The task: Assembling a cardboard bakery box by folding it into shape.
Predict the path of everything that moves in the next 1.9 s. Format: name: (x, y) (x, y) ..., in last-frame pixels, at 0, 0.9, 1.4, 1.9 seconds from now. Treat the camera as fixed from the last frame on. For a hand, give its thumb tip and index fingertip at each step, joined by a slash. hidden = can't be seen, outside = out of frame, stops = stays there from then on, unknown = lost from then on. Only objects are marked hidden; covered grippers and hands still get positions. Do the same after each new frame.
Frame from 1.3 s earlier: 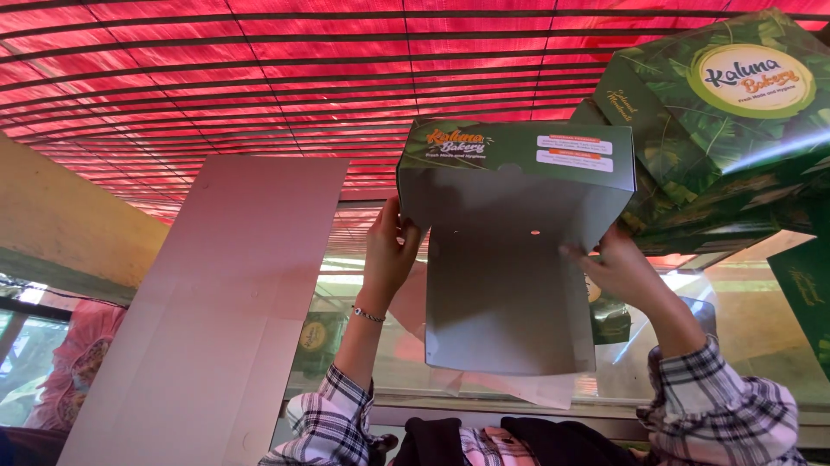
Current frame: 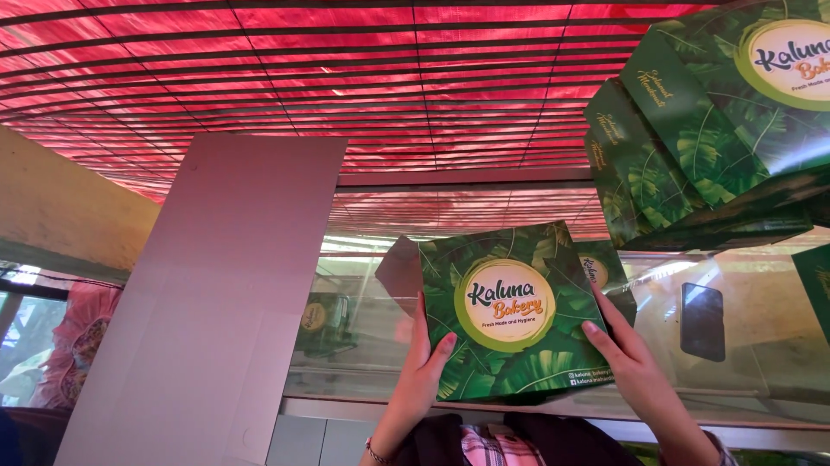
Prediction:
green Kaluna Bakery cardboard box: (508, 311) (508, 306) (684, 308) outside
left hand: (454, 337)/(423, 290) (445, 330)/(422, 284) (580, 351)/(525, 244) outside
right hand: (588, 324)/(589, 286) (592, 333)/(594, 295) (825, 409)/outside outside

